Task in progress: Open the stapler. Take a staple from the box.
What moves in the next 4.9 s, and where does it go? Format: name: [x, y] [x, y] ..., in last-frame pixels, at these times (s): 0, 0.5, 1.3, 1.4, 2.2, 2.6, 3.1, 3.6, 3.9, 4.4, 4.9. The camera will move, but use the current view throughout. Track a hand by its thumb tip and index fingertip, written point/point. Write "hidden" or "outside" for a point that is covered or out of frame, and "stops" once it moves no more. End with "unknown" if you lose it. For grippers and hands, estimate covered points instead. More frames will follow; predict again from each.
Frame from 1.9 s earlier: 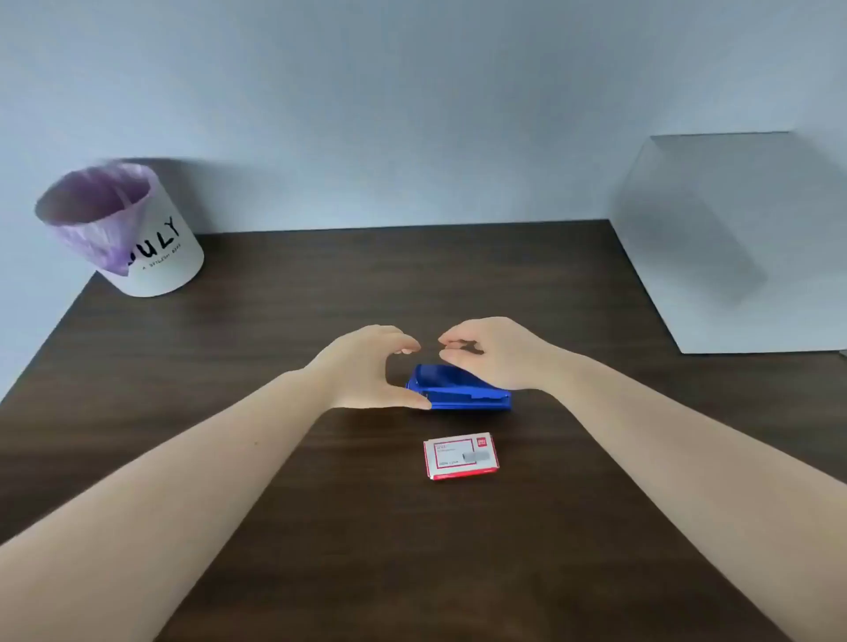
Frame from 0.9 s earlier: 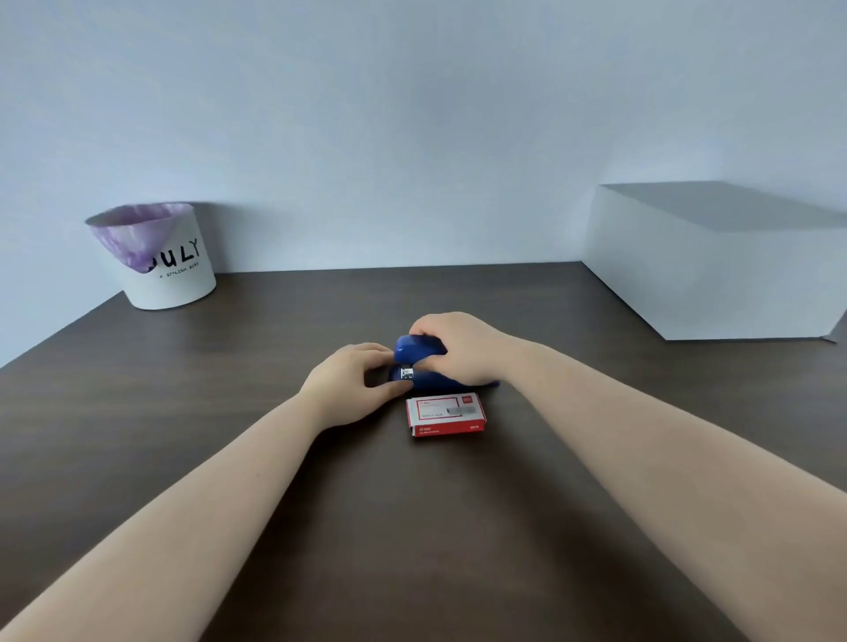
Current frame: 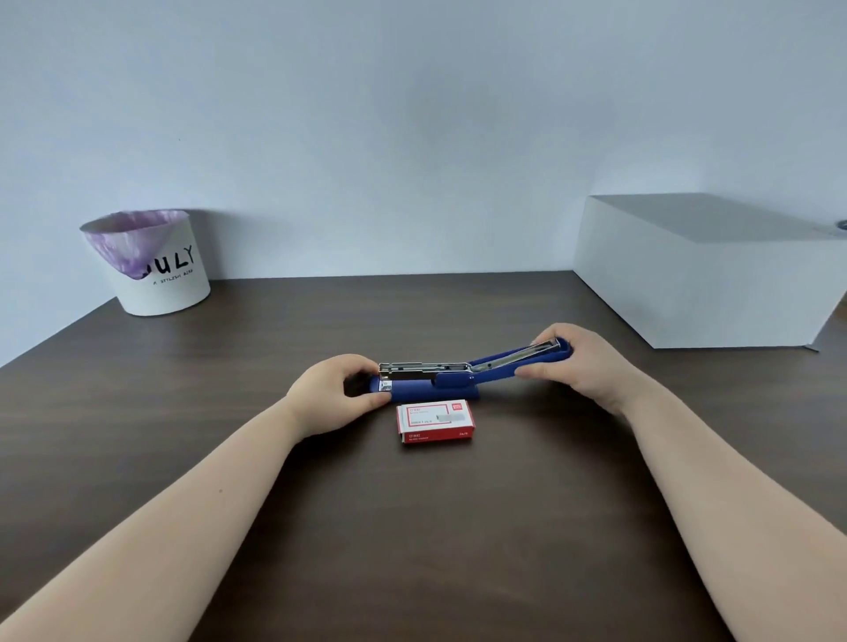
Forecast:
red and white staple box: [435, 421] [435, 421] [439, 376] [439, 376] [424, 362] [429, 372] [419, 360] [408, 356] [409, 359] [414, 366] [418, 370]
left hand: [386, 395]/[383, 374] [451, 456]/[428, 398] [444, 398]/[430, 366] [443, 396]/[430, 364] [429, 376]/[416, 341] [438, 381]/[428, 348] [419, 378]/[412, 347] [408, 370]/[399, 342] [410, 376]/[401, 343] [419, 385]/[406, 351] [421, 390]/[409, 354]
right hand: [516, 376]/[531, 361] [503, 334]/[502, 343] [474, 368]/[458, 358] [475, 364]/[458, 358] [473, 375]/[466, 359] [472, 389]/[456, 371] [489, 325]/[490, 318] [474, 339]/[469, 353] [469, 348]/[466, 361] [458, 357]/[452, 349] [453, 353]/[450, 358]

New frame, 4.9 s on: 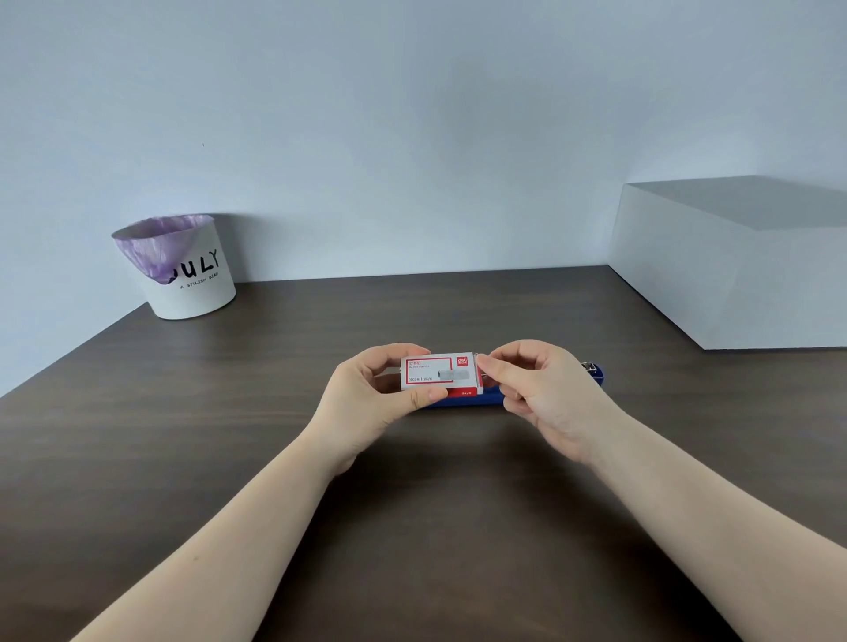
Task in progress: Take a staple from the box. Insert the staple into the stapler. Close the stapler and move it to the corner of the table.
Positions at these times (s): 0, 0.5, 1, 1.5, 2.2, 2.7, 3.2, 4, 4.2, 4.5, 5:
blue stapler: [474, 398] [474, 398] [474, 398] [474, 398] [444, 388] [446, 389] [447, 388] [444, 390] [449, 387] [460, 386] [451, 385]
red and white staple box: [441, 375] [461, 438] stops
small silver strip of staples: hidden hidden [531, 353] [471, 331] [433, 360] [432, 368] [433, 369] [418, 369] hidden hidden hidden
left hand: [443, 398]/[431, 358] [463, 453]/[456, 413] [461, 453]/[454, 407] [381, 369]/[393, 366] [414, 393]/[413, 374] stops
right hand: [479, 357]/[475, 362] [541, 363]/[518, 345] [522, 357]/[500, 339] [463, 333]/[454, 325] [428, 364]/[422, 365] [434, 367]/[428, 358] [434, 373]/[429, 359] [440, 364]/[432, 381] [464, 372]/[455, 352] [521, 392]/[528, 378] [451, 340]/[438, 299]

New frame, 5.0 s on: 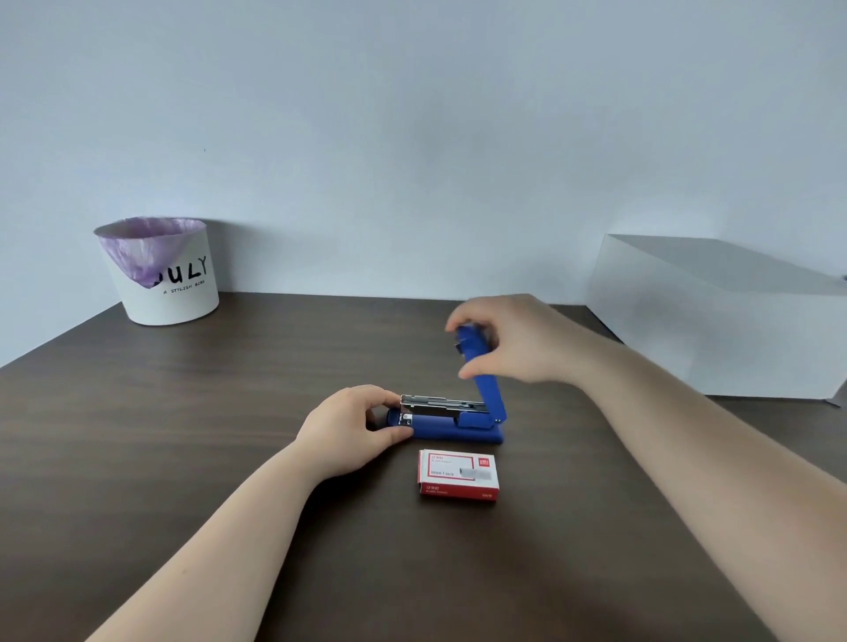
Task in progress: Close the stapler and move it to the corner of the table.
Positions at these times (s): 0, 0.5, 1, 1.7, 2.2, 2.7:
blue stapler: [454, 416] [441, 410] [446, 411] [550, 328] [580, 308] [586, 306]
left hand: [410, 425]/[408, 401] [411, 424]/[411, 400] [388, 376]/[380, 396] [470, 321]/[460, 336] [489, 322]/[476, 332] [490, 323]/[476, 332]
right hand: [458, 372]/[446, 330] [441, 413]/[438, 391] [472, 400]/[468, 394] [567, 326]/[578, 336] [593, 307]/[601, 315] [601, 312]/[605, 309]

